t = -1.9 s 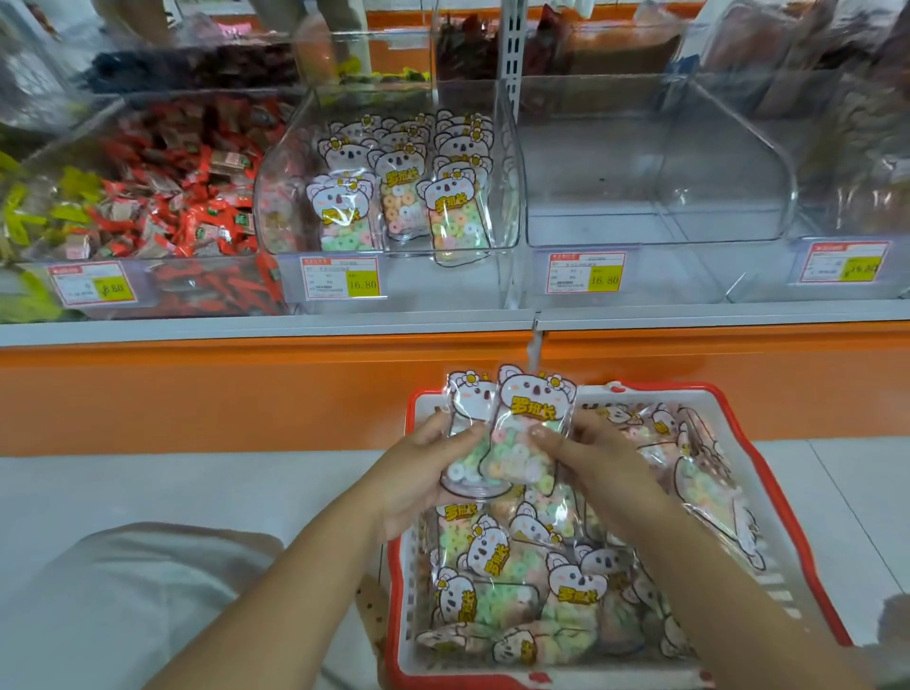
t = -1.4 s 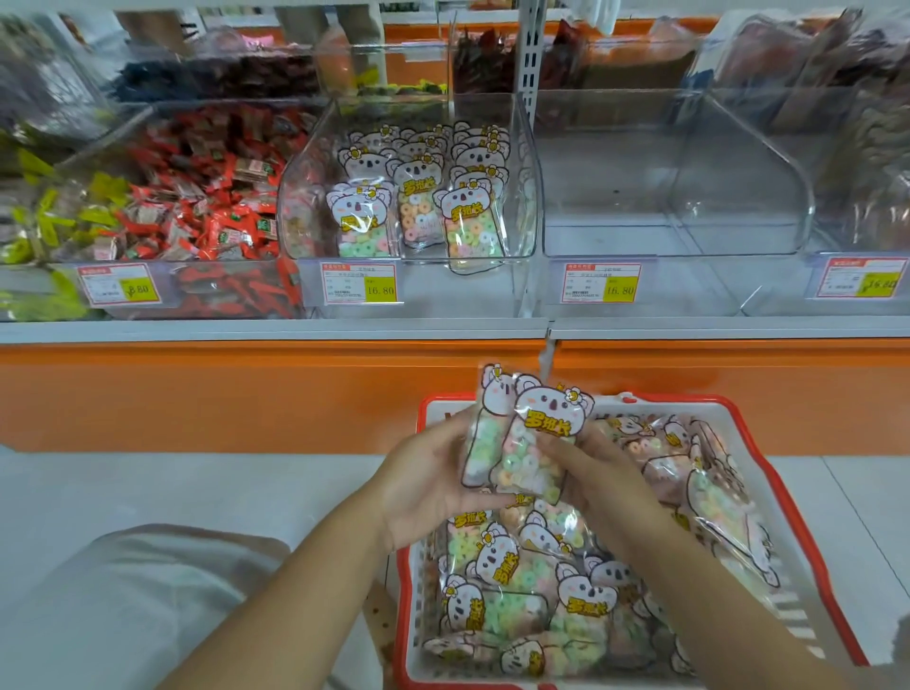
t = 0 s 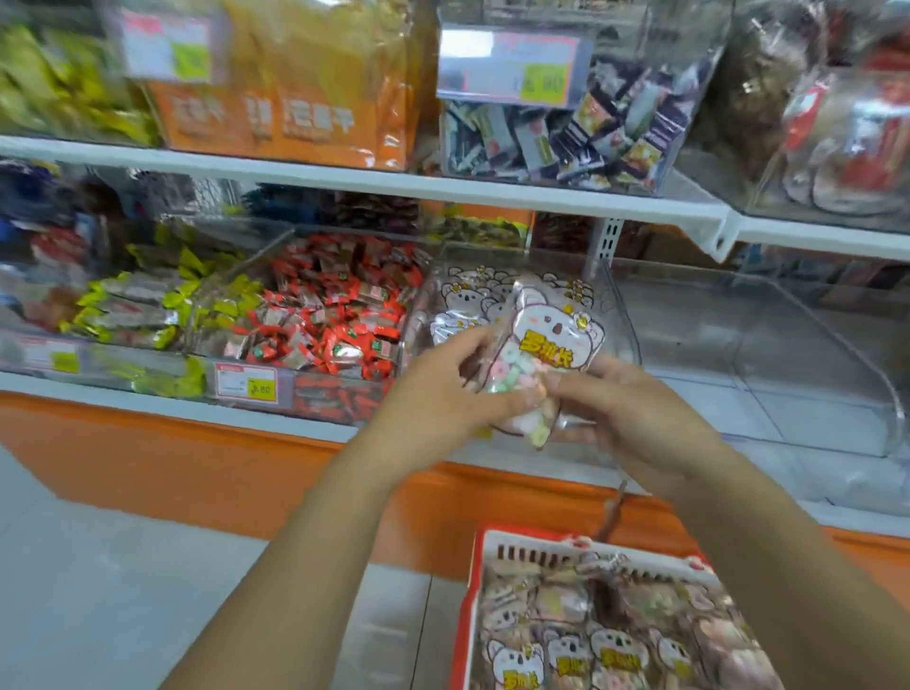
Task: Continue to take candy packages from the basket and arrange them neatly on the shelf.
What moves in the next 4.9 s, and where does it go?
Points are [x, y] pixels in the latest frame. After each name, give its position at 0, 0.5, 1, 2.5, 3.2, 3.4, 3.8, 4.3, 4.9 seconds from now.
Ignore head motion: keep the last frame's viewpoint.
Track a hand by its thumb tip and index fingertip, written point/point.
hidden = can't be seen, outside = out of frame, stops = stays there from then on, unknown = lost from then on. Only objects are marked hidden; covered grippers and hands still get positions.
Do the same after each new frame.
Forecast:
koala candy packet: [537, 363] [453, 366] [450, 376] stops
koala candy packet: hidden hidden hidden [591, 659] [534, 650] [539, 652] [549, 644] [562, 622] [552, 537]
koala candy packet: hidden hidden hidden hidden hidden hidden [640, 636] [591, 662] [580, 560]
left hand: [526, 378]/[511, 331] [415, 339]/[402, 300] [407, 340]/[414, 307] [588, 675]/[556, 623] [536, 638]/[532, 637] [537, 638]/[535, 639] [550, 609]/[540, 599] [600, 617]/[570, 595] [590, 566]/[584, 512]
right hand: [538, 376]/[530, 363] [448, 381]/[458, 361] [445, 398]/[467, 395] [604, 688]/[611, 689] [612, 671]/[631, 605] [616, 681]/[630, 636] [645, 639]/[660, 589] [599, 649]/[608, 607] [588, 602]/[588, 556]

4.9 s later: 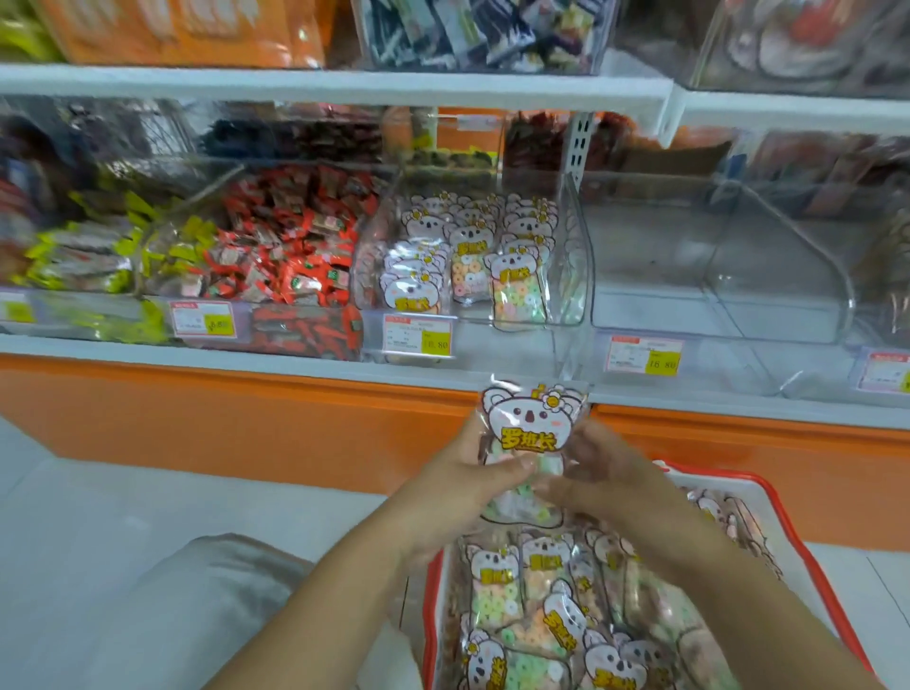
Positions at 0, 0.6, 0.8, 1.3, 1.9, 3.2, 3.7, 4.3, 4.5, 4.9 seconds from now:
koala candy packet: [500, 434] [466, 209] [456, 227] [433, 265] [409, 306] [396, 300] [414, 298] hidden hidden hidden
koala candy packet: [528, 452] [448, 253] [420, 293] [417, 297] hidden [443, 307] [498, 268] [470, 276] stops
left hand: [535, 456]/[532, 410] [352, 220]/[345, 185] [366, 251]/[354, 213] [388, 275]/[386, 238] [380, 276]/[391, 270] [379, 275]/[383, 253] [384, 272]/[379, 232] [461, 269]/[460, 225] [454, 271]/[457, 234] [455, 270]/[455, 231]
right hand: [533, 487]/[536, 448] [448, 270]/[457, 227] [430, 312]/[433, 278] [449, 314]/[437, 304] [438, 316]/[428, 309] [454, 313]/[457, 309] [515, 270]/[516, 262] [497, 266]/[505, 243] [496, 268]/[511, 240] [473, 294]/[494, 254]

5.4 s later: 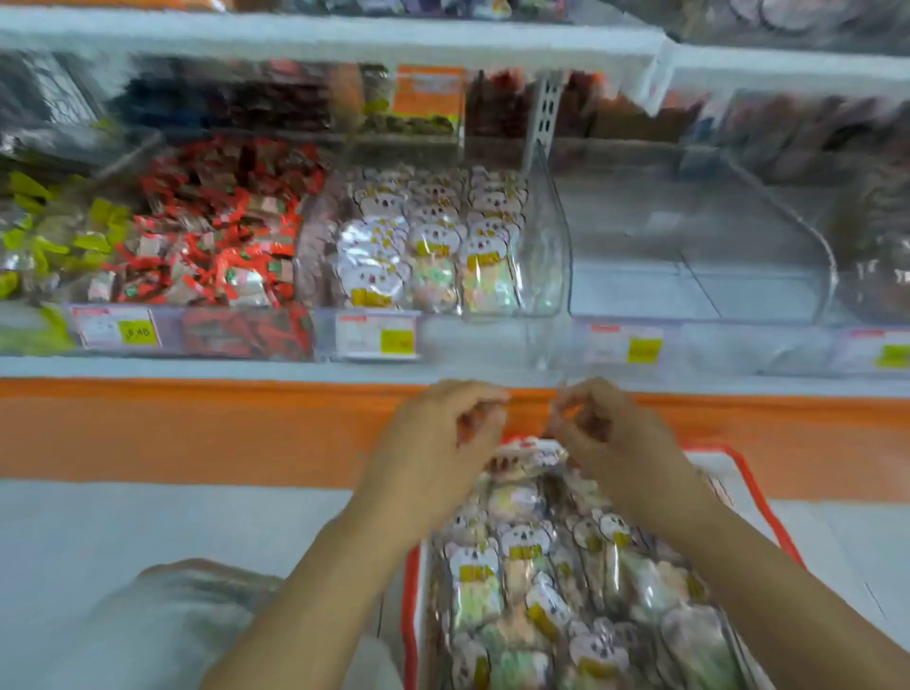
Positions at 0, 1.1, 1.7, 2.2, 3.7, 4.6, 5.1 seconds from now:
koala candy packet: hidden [546, 570] [548, 530] [534, 502] [447, 244] [456, 270] [461, 283]
koala candy packet: hidden [605, 588] [587, 577] [560, 540] [437, 288] stops
left hand: [502, 409]/[515, 396] [550, 549]/[544, 552] [582, 599]/[557, 517] [581, 536]/[531, 466] [308, 241]/[297, 201] [538, 465]/[558, 437] [616, 574]/[602, 560]
right hand: [546, 421]/[552, 414] [603, 556]/[616, 503] [617, 540]/[616, 523] [584, 543]/[573, 516] [433, 300]/[481, 266] [595, 480]/[595, 462] [684, 570]/[656, 541]

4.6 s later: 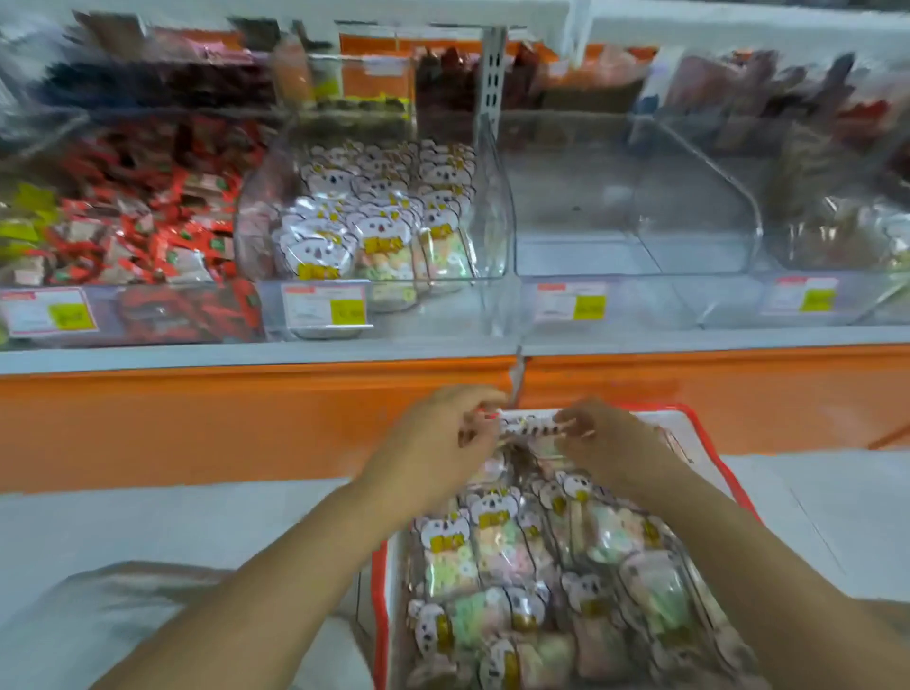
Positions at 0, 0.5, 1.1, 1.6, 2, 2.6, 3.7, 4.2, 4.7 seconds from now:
koala candy packet: hidden [567, 515] [569, 501] [525, 468] [524, 469] [503, 437] hidden hidden hidden
koala candy packet: hidden [616, 531] [607, 507] [587, 445] [568, 434] [540, 447] [390, 274] [382, 277] [384, 279]
left hand: [496, 423]/[514, 394] [581, 528]/[569, 518] [550, 504]/[547, 509] [526, 468]/[520, 461] [548, 467]/[500, 431] [551, 441]/[483, 406] [262, 228]/[237, 166] [267, 235]/[246, 173] [285, 241]/[285, 214]
right hand: [554, 437]/[554, 421] [644, 518]/[617, 495] [601, 491]/[612, 474] [600, 431]/[591, 427] [581, 462]/[583, 437] [539, 473]/[553, 448] [386, 294]/[407, 256] [399, 287]/[420, 272] [389, 285]/[423, 283]

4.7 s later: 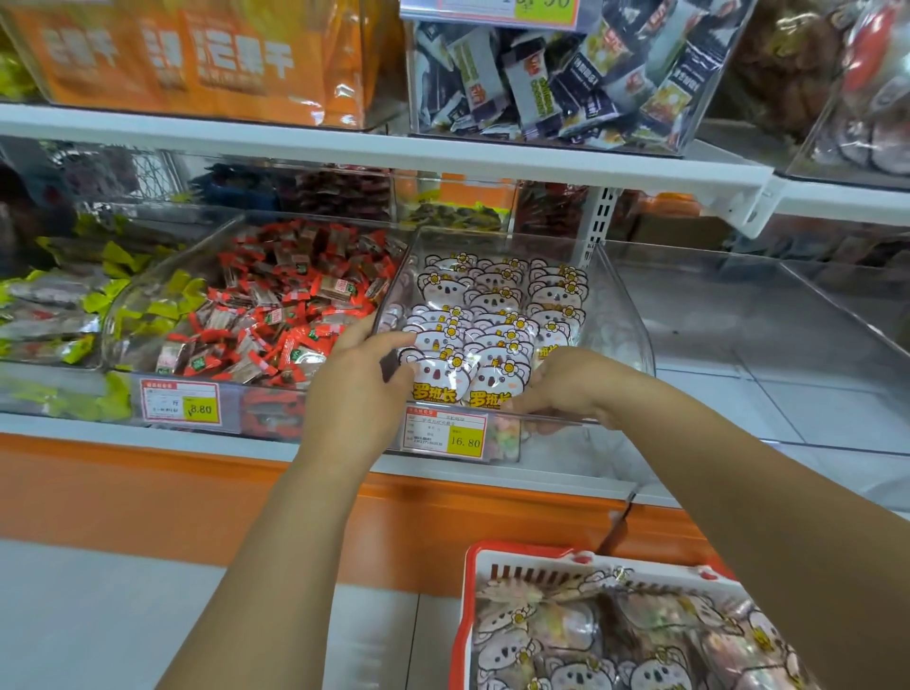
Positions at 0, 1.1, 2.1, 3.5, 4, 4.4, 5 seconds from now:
koala candy packet: hidden outside [594, 648] [603, 599] hidden hidden hidden
koala candy packet: hidden hidden hidden [636, 606] [598, 346] [566, 349] [560, 380]
left hand: [409, 356]/[411, 328] outside/[613, 638] [610, 657]/[598, 635] [650, 655]/[633, 557] [476, 334]/[455, 263] [397, 331]/[372, 272] [384, 340]/[377, 286]
right hand: [502, 408]/[531, 406] outside/[666, 619] [674, 602]/[683, 576] [663, 631]/[673, 535] [602, 349]/[632, 303] [548, 345]/[578, 293] [548, 380]/[564, 295]

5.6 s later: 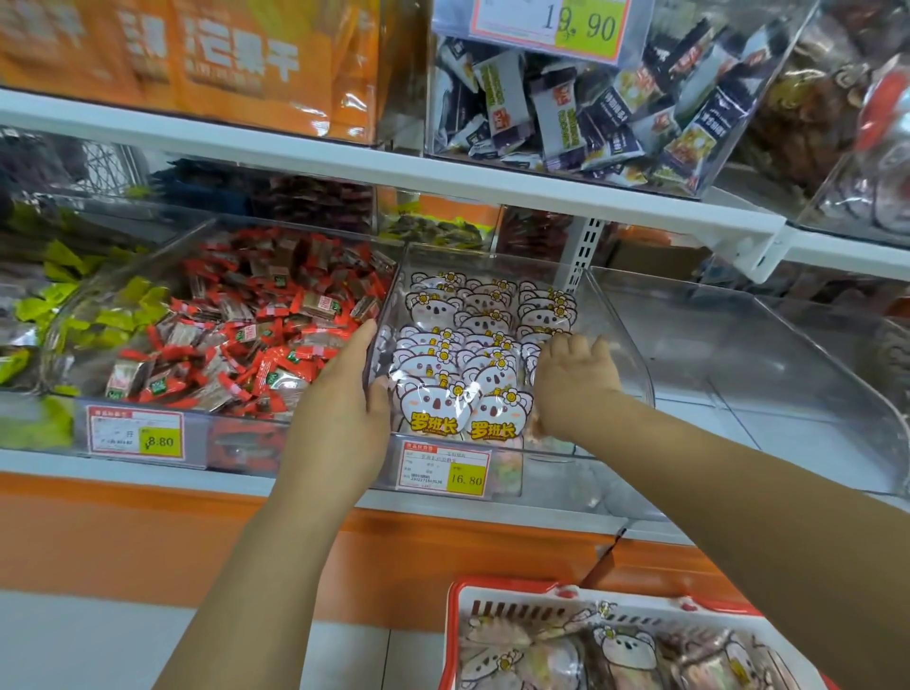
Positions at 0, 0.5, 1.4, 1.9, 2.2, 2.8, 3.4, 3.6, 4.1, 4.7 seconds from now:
koala candy packet: hidden hidden outside outside outside [522, 686] [555, 675] [546, 664] [574, 558] hidden
koala candy packet: hidden hidden hidden hidden hidden hidden outside outside [632, 632] [575, 426]
left hand: [376, 370]/[367, 307] [375, 373]/[370, 312] [447, 400]/[452, 338] outside outside/[573, 689] [541, 684]/[533, 673] outside/[571, 646] outside/[551, 627] [659, 674]/[637, 555] [404, 363]/[365, 294]
right hand: [539, 416]/[554, 342] [538, 401]/[563, 347] [643, 448]/[623, 438] outside outside [611, 649]/[600, 600] outside outside/[640, 680] [641, 632]/[621, 556] [572, 413]/[566, 362]

